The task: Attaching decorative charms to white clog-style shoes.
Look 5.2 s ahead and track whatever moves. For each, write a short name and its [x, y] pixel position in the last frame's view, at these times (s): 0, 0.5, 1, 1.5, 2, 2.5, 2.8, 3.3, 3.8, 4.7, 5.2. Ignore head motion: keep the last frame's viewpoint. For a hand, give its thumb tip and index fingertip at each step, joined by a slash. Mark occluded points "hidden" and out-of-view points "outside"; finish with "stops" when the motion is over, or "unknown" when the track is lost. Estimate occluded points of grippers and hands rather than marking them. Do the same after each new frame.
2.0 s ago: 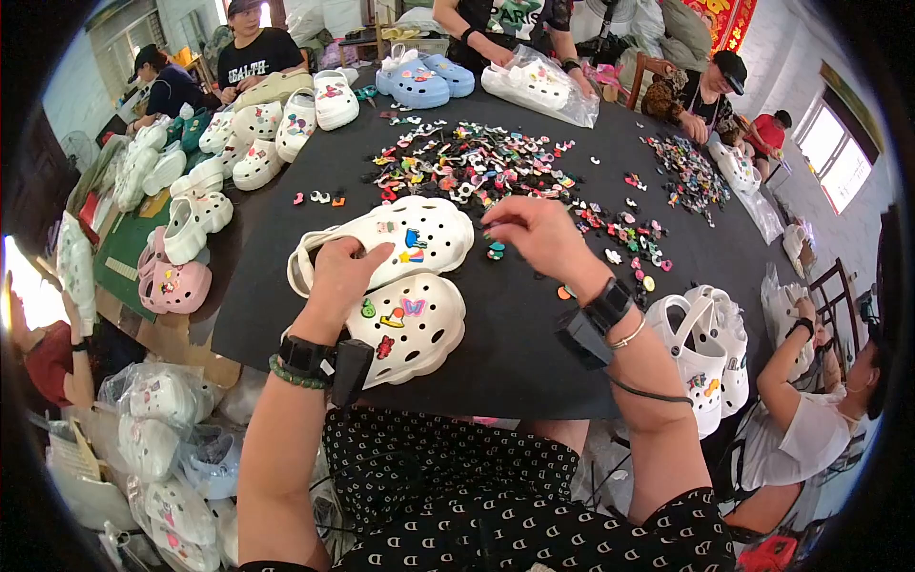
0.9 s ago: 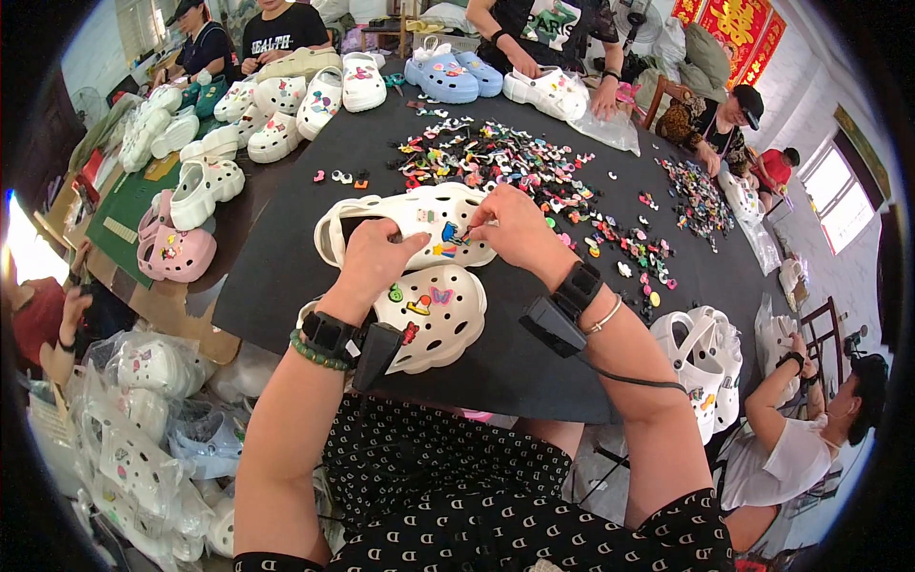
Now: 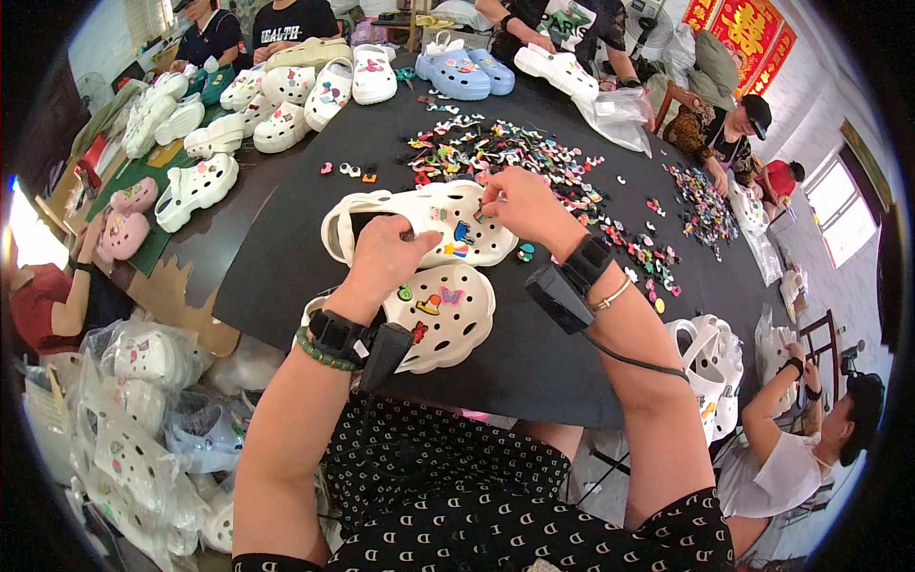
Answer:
pair of white clogs with butterfly and blue cartoon charms: [422, 272] [419, 273] [422, 272] [422, 274] [422, 273] [421, 275] [422, 274] [422, 267] [394, 275] [310, 243] [141, 216]
small dark shoe charm: [479, 213] [473, 233] [473, 234] [474, 234] [475, 234] [472, 234] [473, 237] [474, 242] hidden hidden hidden
left hand: [437, 240]/[413, 248] [437, 238]/[413, 248] [436, 240]/[408, 253] [437, 242]/[406, 256] [438, 241]/[409, 251] [438, 239]/[411, 252] [438, 241]/[411, 255] [434, 237]/[402, 246] [387, 274]/[372, 209] [264, 250]/[250, 246] [175, 201]/[163, 193]
right hand: [484, 215]/[489, 207] [485, 237]/[484, 227] [481, 233]/[483, 198] [476, 236]/[471, 184] [484, 231]/[484, 228] [480, 235]/[489, 230] [479, 238]/[490, 187] [485, 242]/[489, 231] [538, 325]/[543, 303] [560, 346]/[561, 327] [559, 346]/[562, 329]

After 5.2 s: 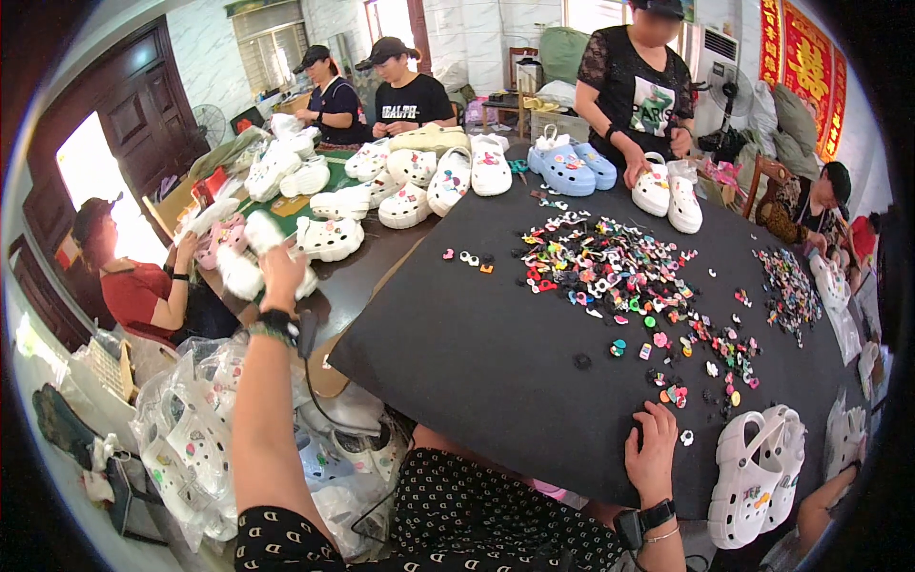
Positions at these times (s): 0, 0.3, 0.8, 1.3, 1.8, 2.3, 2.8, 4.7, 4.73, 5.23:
pair of white clogs with butterfly and blue cartoon charms: [265, 257] [221, 326] [221, 326] [221, 326] [221, 326] [215, 319] [200, 309] [300, 275] [298, 277] [304, 284]
left hand: [302, 254]/[291, 245] [398, 333]/[388, 309] [474, 352]/[460, 327] [477, 351]/[464, 330] [264, 313]/[235, 281] [244, 332]/[236, 320] [207, 296]/[177, 293] [316, 285]/[306, 266] [323, 283]/[312, 264] [481, 362]/[477, 331]
right hand: [637, 434]/[641, 419] [633, 430]/[636, 416] [641, 427]/[643, 411] [648, 425]/[650, 409] [654, 432]/[653, 420] [654, 434]/[654, 422] [651, 436]/[651, 422] [626, 434]/[630, 418] [627, 433]/[631, 418] [670, 431]/[680, 415]

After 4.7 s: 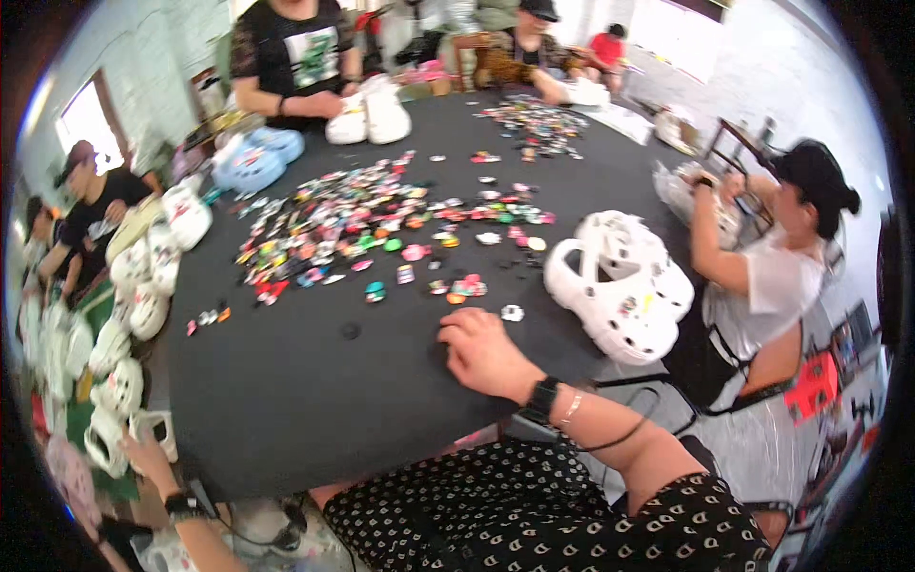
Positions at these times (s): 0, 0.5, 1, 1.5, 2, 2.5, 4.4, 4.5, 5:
pair of white clogs with yellow and green charms: [619, 285] [619, 285] [615, 285] [614, 280] [539, 278] [342, 385] [276, 363] [277, 360] [277, 355]
round pink shoe charm: hidden hidden hidden hidden hidden hidden [534, 243] [534, 243] [520, 229]
left hand: [147, 427]/[128, 417] [286, 393]/[261, 370] [290, 387]/[271, 374] [301, 386]/[283, 374] [288, 391]/[273, 376] [291, 406]/[268, 384] [259, 346]/[241, 352] [260, 345]/[239, 349] [262, 318]/[227, 317]
right hand: [460, 349]/[450, 335] [495, 321]/[492, 300] [638, 297]/[628, 253] [639, 288]/[630, 260] [572, 291]/[567, 258] [345, 396]/[314, 377] [536, 319]/[544, 312] [549, 281]/[556, 274] [520, 239]/[531, 231]

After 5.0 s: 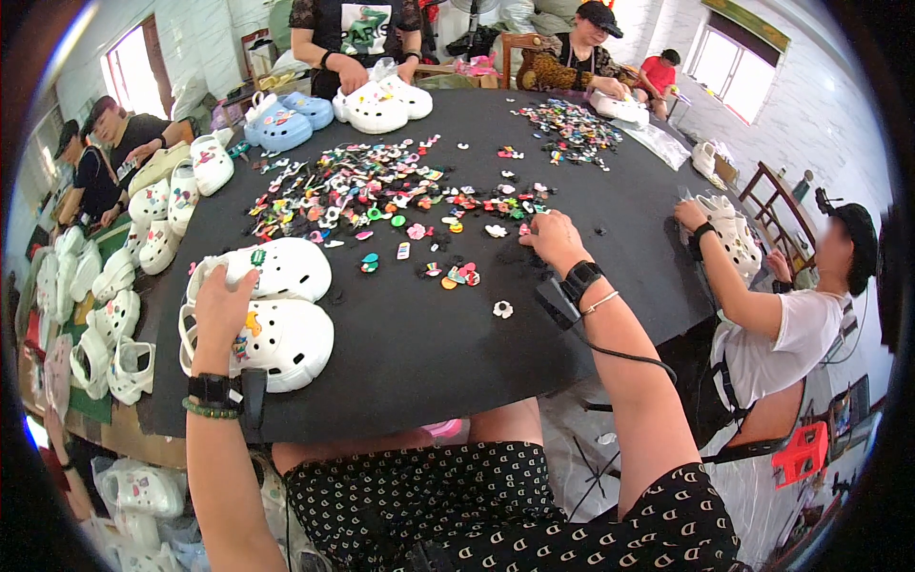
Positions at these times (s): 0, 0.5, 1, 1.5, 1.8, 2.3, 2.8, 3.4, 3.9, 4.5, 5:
pair of white clogs with yellow and green charms: [262, 312] [262, 315] [259, 321] [250, 323] [245, 325] [243, 326] [245, 323] [248, 320] [257, 315] stops
round pink shoe charm: [523, 230] [522, 237] [399, 299] [288, 356] [271, 359] [274, 333] stops
left hand: [253, 273]/[222, 268] [262, 285]/[239, 285] [252, 293]/[239, 310] [244, 305]/[236, 318] [243, 312]/[235, 322] [242, 312]/[236, 320] [247, 303]/[240, 309] [248, 268]/[233, 277] [242, 265]/[225, 286] [241, 272]/[230, 290] [246, 278]/[234, 292]
right hand: [524, 241]/[536, 235] [522, 238]/[525, 232] [407, 300]/[404, 292] [301, 356]/[300, 346] [283, 358]/[285, 350] [276, 331]/[271, 316] [286, 333]/[273, 300] [299, 342]/[294, 307] [400, 285]/[400, 272] [404, 232]/[412, 216] [407, 225]/[415, 207]

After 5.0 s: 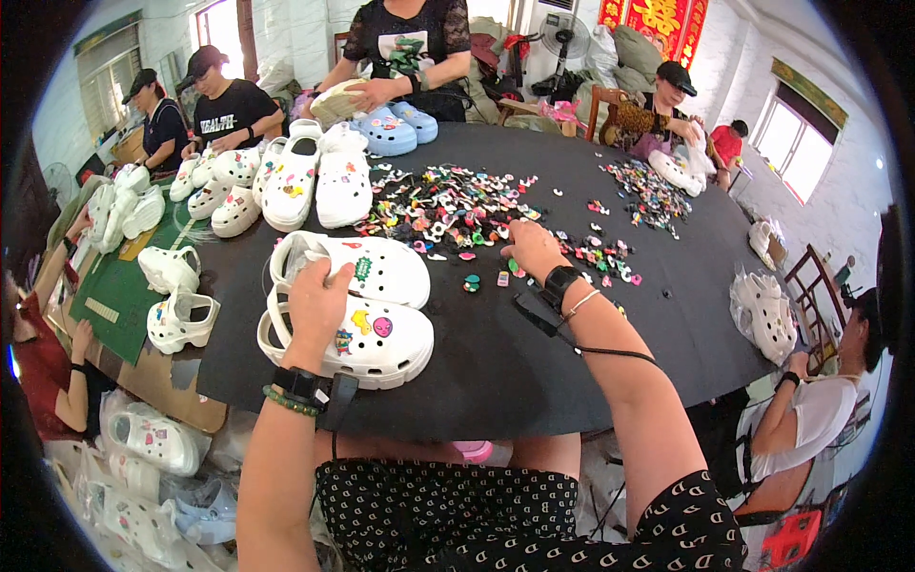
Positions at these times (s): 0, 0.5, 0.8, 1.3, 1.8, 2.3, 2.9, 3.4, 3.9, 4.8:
round bright green shoe charm: [489, 246] [477, 244] [470, 242] [393, 285] [381, 278] [381, 283] [383, 282] [380, 282] [378, 282] [387, 266]
right hand: [503, 256]/[512, 241] [479, 255]/[486, 240] [479, 248]/[476, 241] [404, 282]/[404, 271] [402, 278]/[397, 246] [395, 283]/[383, 230] [393, 280]/[393, 224] [389, 284]/[396, 230] [398, 281]/[400, 238] [417, 221]/[433, 201]

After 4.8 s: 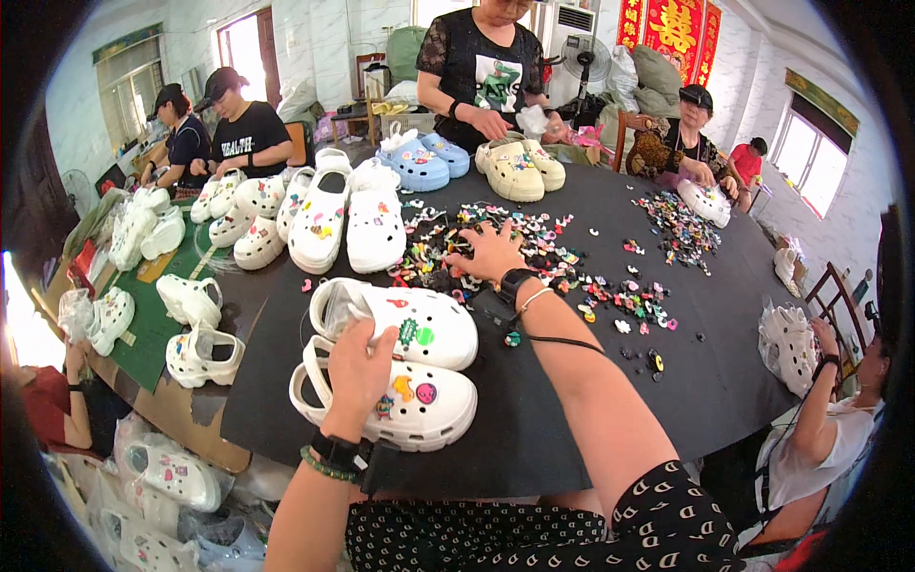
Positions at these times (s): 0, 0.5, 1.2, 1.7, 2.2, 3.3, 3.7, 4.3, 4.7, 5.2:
pair of white clogs with yellow and green charms: [389, 362] [388, 358] [386, 350] [395, 348] [388, 346] [163, 308] [154, 319] stops
round bright green shoe charm: [425, 336] [425, 336] [425, 336] [425, 336] [430, 310] hidden hidden hidden hidden hidden
bunch of assorted colorful shoe charms: [489, 250] [505, 266] [555, 310] [539, 295] stops
left hand: [393, 333]/[376, 339] [390, 323]/[369, 336] [383, 314]/[364, 325] [345, 329]/[339, 320] [350, 352]/[363, 307] [167, 313]/[159, 311] [217, 354]/[203, 346] [315, 270]/[307, 239] [368, 237]/[354, 195] [365, 211]/[371, 187]
right hand: [451, 263]/[466, 240] [491, 299]/[496, 278] [568, 394]/[572, 347] [583, 391]/[596, 366] [592, 387]/[601, 367] [602, 394]/[605, 371] [596, 392]/[600, 368] [592, 396]/[597, 371] stops

